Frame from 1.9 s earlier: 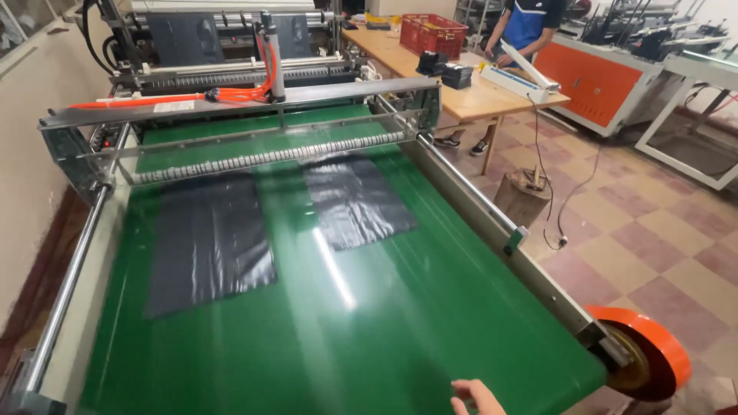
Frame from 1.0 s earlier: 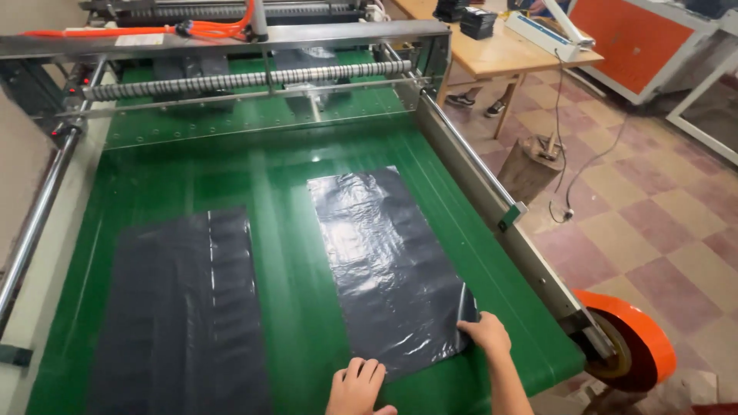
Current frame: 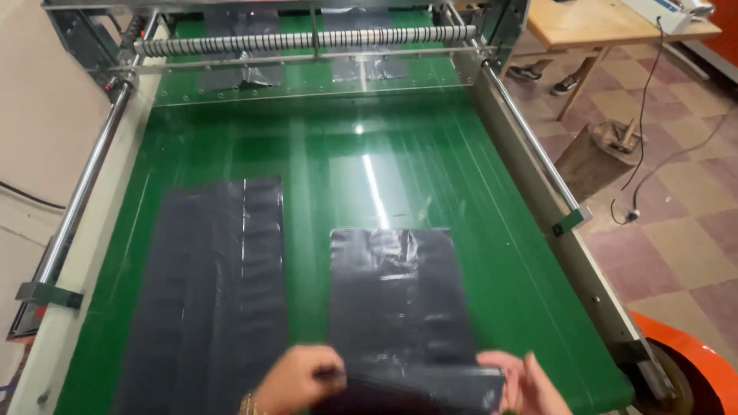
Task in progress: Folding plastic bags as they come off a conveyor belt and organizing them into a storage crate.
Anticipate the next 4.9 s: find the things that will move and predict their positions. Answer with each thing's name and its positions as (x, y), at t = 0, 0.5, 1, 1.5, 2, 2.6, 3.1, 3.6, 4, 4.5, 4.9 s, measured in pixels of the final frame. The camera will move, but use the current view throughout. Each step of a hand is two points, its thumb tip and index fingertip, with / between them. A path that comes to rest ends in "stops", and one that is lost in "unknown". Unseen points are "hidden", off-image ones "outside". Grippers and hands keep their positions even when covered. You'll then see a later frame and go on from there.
black plastic bag: (401, 329) (397, 329) (392, 332) (391, 366) (392, 378) (394, 370) (401, 383) (422, 369) (416, 358) stops
black plastic bag: (210, 302) (210, 302) (210, 302) (210, 302) (210, 302) (210, 302) (210, 302) (210, 302) (210, 302) (103, 367) (87, 379)
left hand: (346, 382)/(338, 381) (345, 286)/(338, 291) (342, 289)/(333, 283) (302, 319)/(348, 324) (335, 368)/(316, 345) (385, 376)/(357, 335) outside (393, 348)/(375, 355) (338, 403)/(310, 374) outside outside/(176, 414)

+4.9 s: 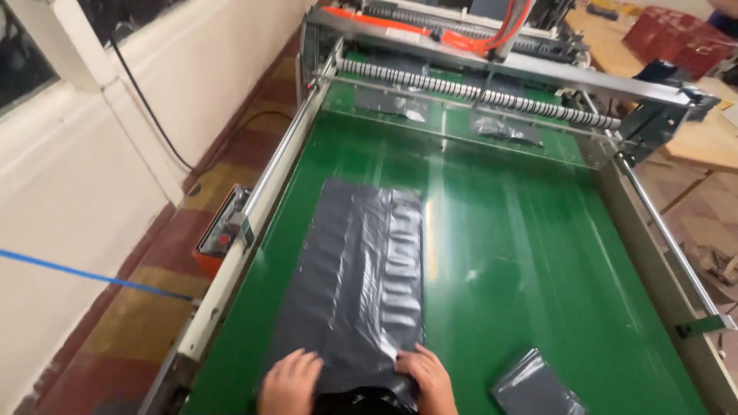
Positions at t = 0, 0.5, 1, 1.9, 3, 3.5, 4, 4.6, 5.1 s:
black plastic bag: (537, 390) (537, 390) (537, 390) (537, 390) (537, 390) (537, 390) (537, 390) (544, 406) (531, 406)
black plastic bag: (355, 294) (372, 303) (372, 283) (365, 300) (365, 303) (383, 326) (387, 329) (536, 393) (513, 389)
left hand: (318, 386)/(322, 360) (312, 312)/(314, 304) (337, 222)/(330, 220) (302, 230)/(334, 249) (314, 313)/(309, 315) (364, 296)/(359, 325) (385, 305)/(376, 297) (534, 373)/(520, 365) (525, 375)/(508, 358)
right hand: (408, 370)/(396, 370) (433, 355)/(434, 345) (426, 242)/(432, 238) (420, 297)/(419, 293) (389, 346)/(380, 326) (389, 357)/(385, 358) (404, 342)/(402, 340) outside outside/(594, 409)

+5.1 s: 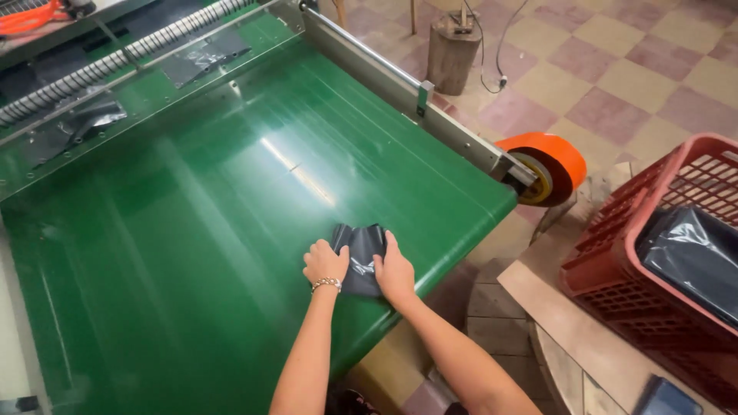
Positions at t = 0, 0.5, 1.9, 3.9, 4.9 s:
black plastic bag: (362, 265) (467, 328) outside hidden hidden
black plastic bag: (361, 258) (470, 326) outside hidden hidden
left hand: (346, 248)/(328, 249) (447, 322)/(459, 310) outside/(566, 403) outside/(355, 409) outside/(226, 407)
right hand: (376, 257)/(388, 230) (488, 324)/(473, 290) outside (485, 347)/(506, 318) (269, 335)/(263, 328)

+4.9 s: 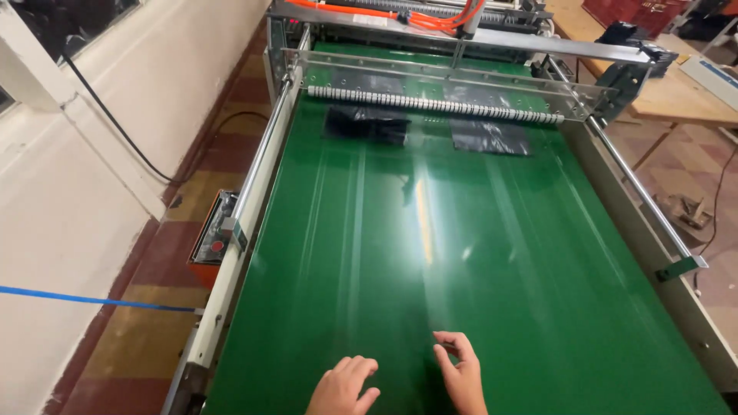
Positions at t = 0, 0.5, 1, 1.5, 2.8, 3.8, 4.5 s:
black plastic bag: (368, 113) (368, 113) (402, 248) (394, 264) (372, 278) (373, 270) (374, 262)
left hand: (375, 393)/(374, 373) (389, 345)/(385, 314) (383, 351)/(383, 321) (373, 348)/(372, 348) (378, 407)/(370, 362) (332, 235)/(326, 230) (330, 253)/(353, 264)
right hand: (438, 347)/(435, 336) (442, 333)/(442, 324) (425, 355)/(434, 332) (431, 365)/(421, 362) (411, 345)/(402, 334) (420, 256)/(427, 258) (402, 245)/(401, 229)

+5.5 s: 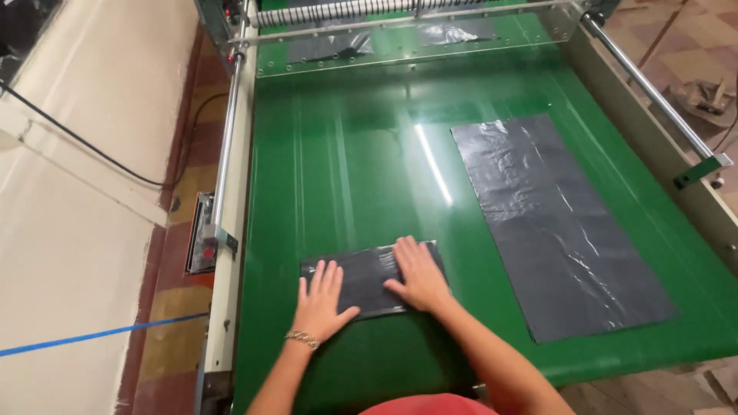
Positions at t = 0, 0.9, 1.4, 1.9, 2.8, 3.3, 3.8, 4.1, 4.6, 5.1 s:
black plastic bag: (371, 280) (397, 298) (396, 305) stops
black plastic bag: (553, 225) (553, 225) (536, 225) (545, 220) (528, 291) (515, 289) (526, 289) (531, 307) (538, 308) (551, 317)
left hand: (358, 310)/(339, 268) (372, 294)/(361, 297) (390, 289)/(370, 273) (586, 359)/(572, 307) (485, 237)/(474, 231) (466, 225)/(458, 220) (463, 247)/(487, 260) (463, 277)/(465, 278) (517, 360)/(517, 336) (575, 340)/(555, 340)
right hand: (384, 283)/(395, 245) (415, 312)/(409, 305) (626, 293)/(654, 283) (649, 289)/(658, 300) (621, 236)/(596, 243) (547, 227)/(556, 199) (586, 236)/(586, 232) (616, 323)/(615, 322) (607, 345)/(603, 325) (559, 362)/(543, 355)

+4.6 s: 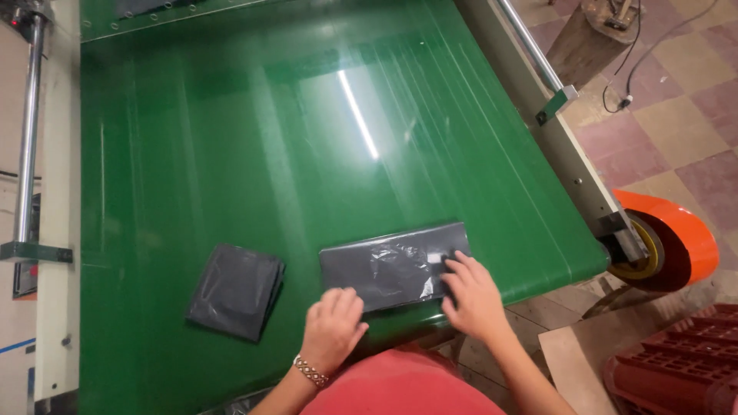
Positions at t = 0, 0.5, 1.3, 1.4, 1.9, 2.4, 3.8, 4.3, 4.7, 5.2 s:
black plastic bag: (236, 292) (236, 292) (236, 292) (236, 292) (239, 290) (243, 297) outside outside outside outside
black plastic bag: (395, 269) (406, 276) (417, 268) (360, 278) (255, 277) (259, 285) outside outside outside outside
left hand: (364, 326)/(358, 305) (407, 302)/(396, 302) (380, 282)/(369, 274) (316, 295)/(300, 289) (223, 272)/(200, 277) (234, 277)/(219, 269) unknown
right hand: (446, 297)/(444, 279) (403, 321)/(390, 317) (426, 286)/(435, 262) (368, 283)/(384, 270) (262, 288)/(270, 253) (265, 295)/(266, 246) outside outside outside outside

